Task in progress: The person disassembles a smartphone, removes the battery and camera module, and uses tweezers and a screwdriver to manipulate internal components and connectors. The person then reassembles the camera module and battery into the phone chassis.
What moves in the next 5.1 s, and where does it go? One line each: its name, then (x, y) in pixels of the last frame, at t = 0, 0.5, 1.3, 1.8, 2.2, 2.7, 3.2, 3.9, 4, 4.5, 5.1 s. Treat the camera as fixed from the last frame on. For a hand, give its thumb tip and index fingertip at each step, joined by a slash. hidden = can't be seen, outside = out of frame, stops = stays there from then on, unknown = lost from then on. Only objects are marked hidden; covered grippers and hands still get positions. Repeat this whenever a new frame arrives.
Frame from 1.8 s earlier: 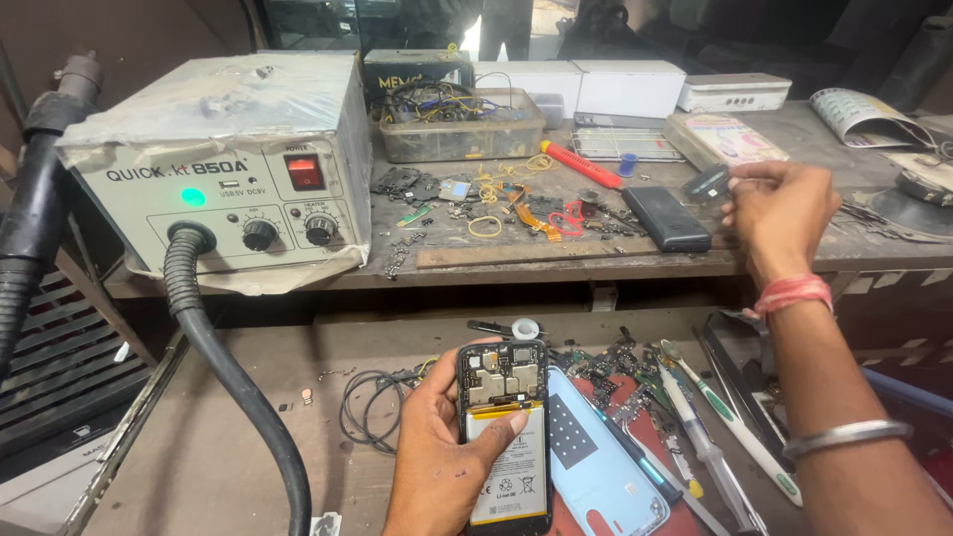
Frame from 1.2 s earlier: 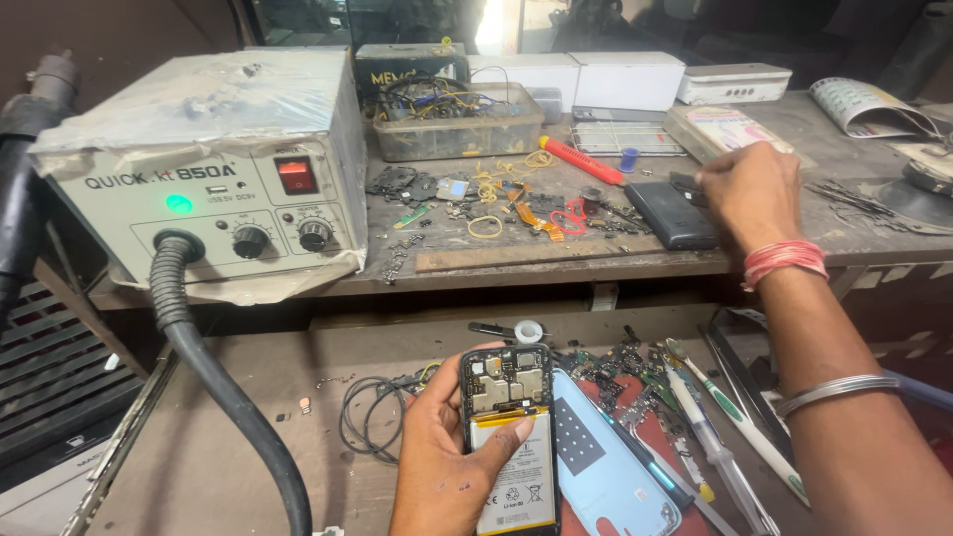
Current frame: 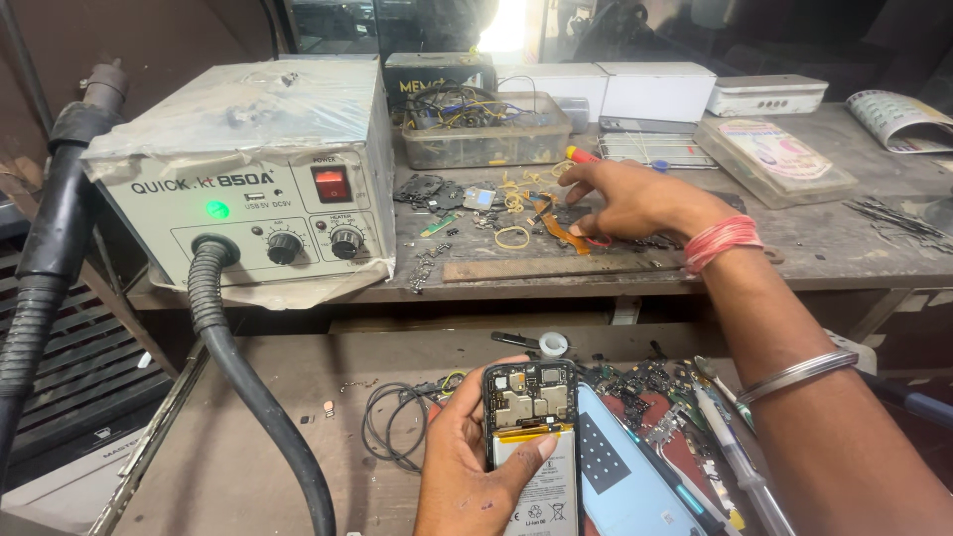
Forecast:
black motherboard cover with camera lenses: (596, 226) (572, 204) (568, 229) (578, 293) (604, 314) (617, 340) (597, 366) (546, 398) (548, 400) (601, 342) (573, 364)
left hand: (555, 441)/(531, 365) (555, 441)/(531, 364) (559, 443)/(534, 362) (562, 445)/(538, 368) (540, 410)/(541, 371) (537, 412)/(540, 377) (540, 412)/(545, 377) (535, 427)/(542, 372) (535, 425)/(539, 368) (544, 431)/(538, 365) (559, 445)/(538, 371)
right hand: (582, 230)/(567, 178) (566, 202)/(559, 142) (609, 212)/(592, 184) (633, 296)/(627, 274) (658, 335)/(663, 322) (675, 352)/(674, 348) (622, 391)/(635, 398) (598, 414)/(576, 377) (601, 415)/(584, 381) (650, 366)/(659, 324) (619, 390)/(613, 344)

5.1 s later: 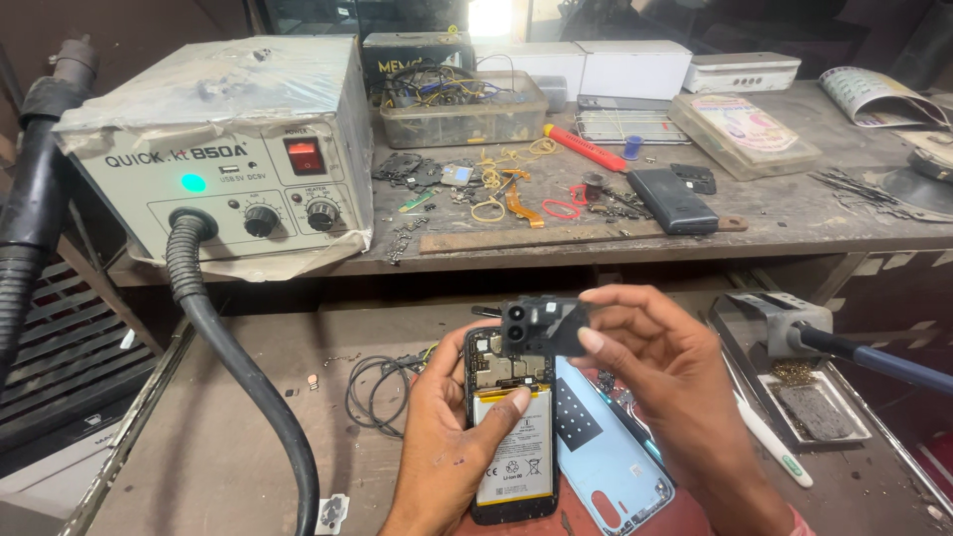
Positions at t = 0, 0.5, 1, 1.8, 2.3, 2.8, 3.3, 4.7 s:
black motherboard cover with camera lenses: (545, 326) (517, 349) (510, 356) (506, 356) (507, 359) (507, 358) (510, 366) (530, 373)
left hand: (530, 396)/(510, 330) (538, 405)/(507, 333) (534, 406)/(506, 331) (515, 380)/(503, 327) (509, 370)/(509, 335) (509, 373)/(509, 336) (495, 358)/(515, 345) (512, 399)/(520, 354)
right hand: (585, 343)/(580, 302) (560, 360)/(554, 323) (556, 362)/(546, 330) (556, 363)/(549, 332) (548, 363)/(544, 332) (551, 361)/(540, 333) (550, 366)/(546, 342) (539, 377)/(534, 336)

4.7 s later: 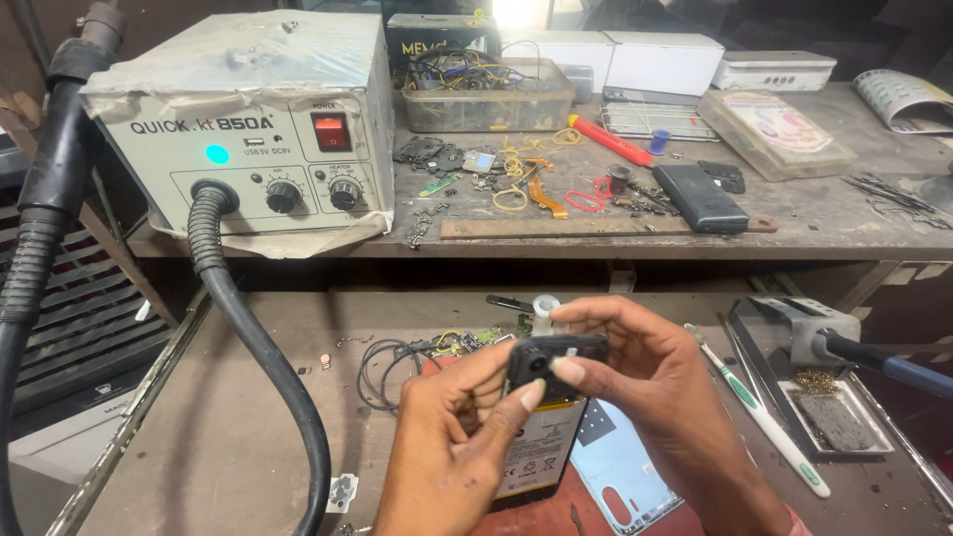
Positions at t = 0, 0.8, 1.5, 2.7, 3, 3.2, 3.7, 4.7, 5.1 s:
opened smartphone with exposed battery: (543, 417) (542, 407) (541, 411) (549, 404) (545, 414) (549, 420) (548, 438) (555, 430) (551, 436)
black motherboard cover with camera lenses: (557, 366) (580, 365) (588, 366) (576, 343) (560, 344) (561, 351) (552, 369) (564, 380) (561, 379)
left hand: (538, 392)/(547, 346) (553, 408)/(559, 350) (550, 419)/(553, 384) (547, 357)/(549, 341) (522, 354)/(530, 336) (521, 352)/(538, 335) (522, 349)/(532, 360) (540, 374)/(555, 350) (541, 374)/(555, 351)
right hand: (565, 370)/(561, 329) (572, 380)/(567, 345) (584, 393)/(579, 347) (638, 309)/(578, 308) (616, 335)/(570, 347) (616, 341)/(572, 356) (605, 357)/(566, 366) (596, 379)/(581, 352) (590, 375)/(573, 362)

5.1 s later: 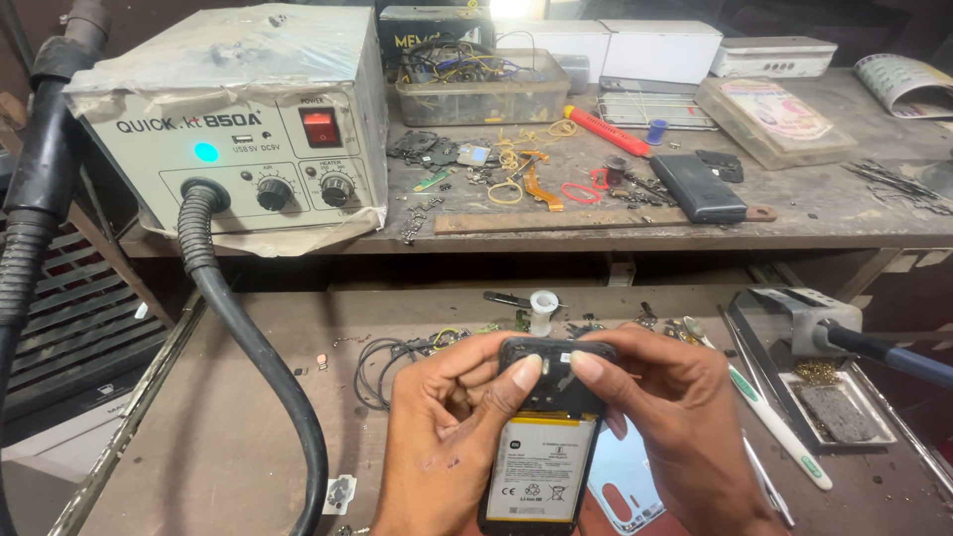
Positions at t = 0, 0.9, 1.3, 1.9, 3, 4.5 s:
opened smartphone with exposed battery: (545, 433) (497, 442) (461, 459) (473, 462) (540, 492) (549, 473)
black motherboard cover with camera lenses: (555, 375) (471, 375) (429, 393) (441, 396) (497, 434) (507, 417)
light blue phone back cover: (621, 454) (621, 454) (611, 425) (621, 420) (630, 421) (630, 421)
left hand: (534, 370)/(548, 347) (444, 376)/(457, 367) (407, 396)/(407, 360) (416, 400)/(426, 369) (476, 450)/(474, 410) (478, 459)/(479, 396)
right hand: (584, 371)/(568, 358) (598, 473)/(595, 444) (584, 501)/(597, 457) (598, 488)/(597, 447) outside/(582, 443) outside/(596, 447)

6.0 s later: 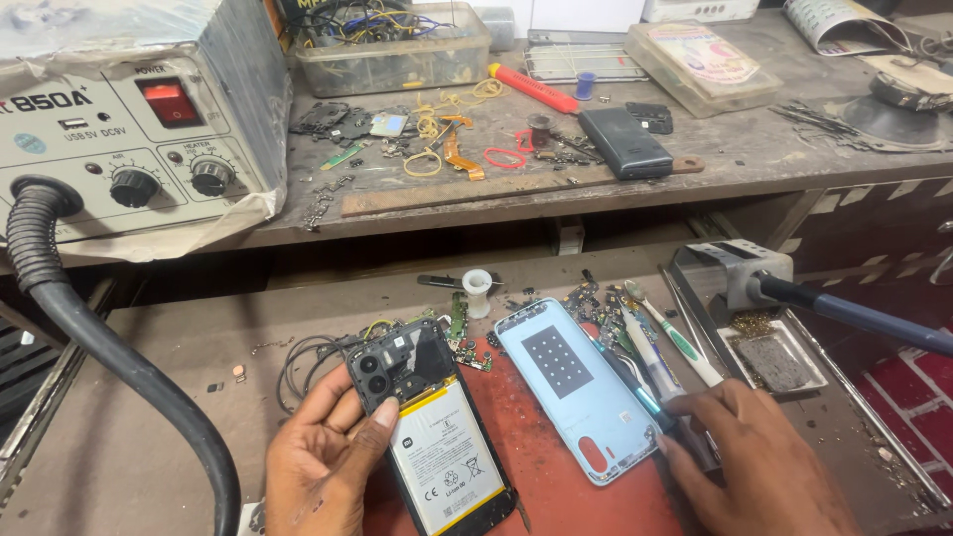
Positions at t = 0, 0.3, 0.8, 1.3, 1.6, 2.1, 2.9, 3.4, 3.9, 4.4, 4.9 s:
opened smartphone with exposed battery: (430, 429) (432, 429) (395, 430) (420, 427) (421, 432) (427, 436) (447, 452) (448, 453) (449, 452) (448, 452) (438, 442)
black motherboard cover with camera lenses: (399, 363) (402, 363) (362, 365) (402, 365) (409, 370) (419, 383) (448, 408) (448, 412) (448, 411) (449, 414) (446, 403)
curved metal tweezers: (651, 362) (651, 362) (653, 383) (659, 395) (693, 382) (581, 379) (551, 386) (537, 390) (537, 391) (531, 398) (540, 393)
teal and black screwdriver: (640, 392) (632, 399) (626, 406) stops
left hand: (391, 410)/(379, 351) (392, 411)/(380, 351) (350, 412)/(343, 358) (399, 399)/(381, 335) (412, 415)/(384, 339) (435, 405)/(401, 354) (461, 424)/(428, 374) (459, 428)/(429, 380) (463, 430)/(434, 377) (464, 433)/(432, 362) (462, 423)/(445, 382)
right hand: (676, 450)/(684, 413) (664, 460)/(661, 418) (676, 434)/(681, 413) (665, 422)/(693, 412) (695, 397)/(717, 374) (624, 412)/(607, 381) (571, 410)/(568, 376) (563, 411)/(561, 374) (560, 413)/(557, 377) (553, 418)/(536, 422) (540, 415)/(533, 421)

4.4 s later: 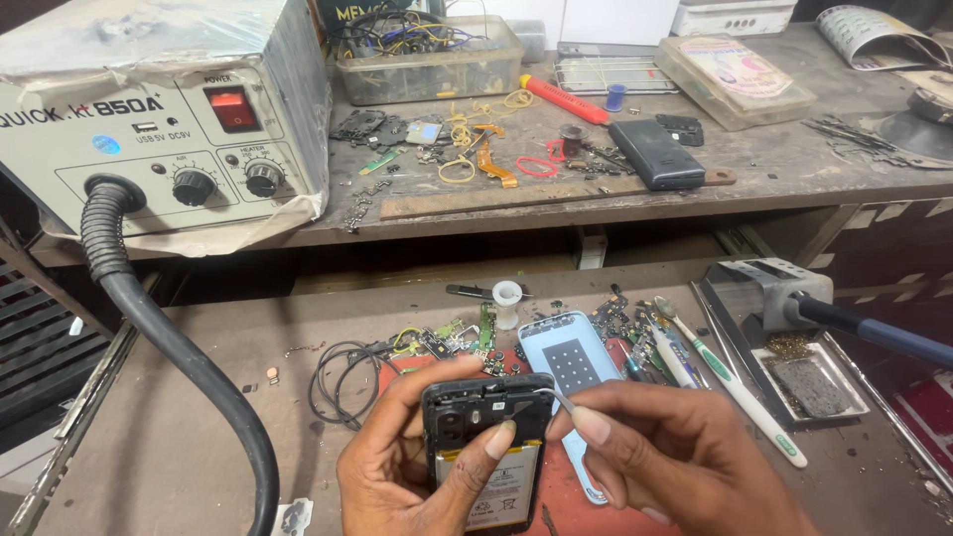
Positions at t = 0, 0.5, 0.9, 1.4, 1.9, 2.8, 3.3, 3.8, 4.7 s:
opened smartphone with exposed battery: (487, 454) (477, 444) (478, 442) (468, 446) (466, 441) (485, 447) (498, 441) (497, 436) (502, 435)
black motherboard cover with camera lenses: (487, 417) (483, 406) (513, 405) (654, 356) (661, 367) (647, 376) stops
curved metal tweezers: (567, 405) (576, 400) (607, 380) (721, 338) (713, 349) (582, 431) (588, 414) (585, 408) (587, 401)
left hand: (503, 435)/(472, 365) (500, 426)/(485, 385) (516, 438)/(501, 384) (460, 405)/(410, 313) (458, 396)/(424, 322) (464, 407)/(445, 343) (377, 388)/(383, 345) (214, 403)/(226, 357) (244, 412)/(266, 380)
right hand: (591, 426)/(572, 430) (578, 421)/(568, 428) (569, 409)/(573, 383) (694, 350)/(690, 354) (695, 358)/(715, 363) (538, 455)/(534, 416) (534, 441)/(537, 419) (532, 430)/(537, 412) (538, 433)/(541, 413)

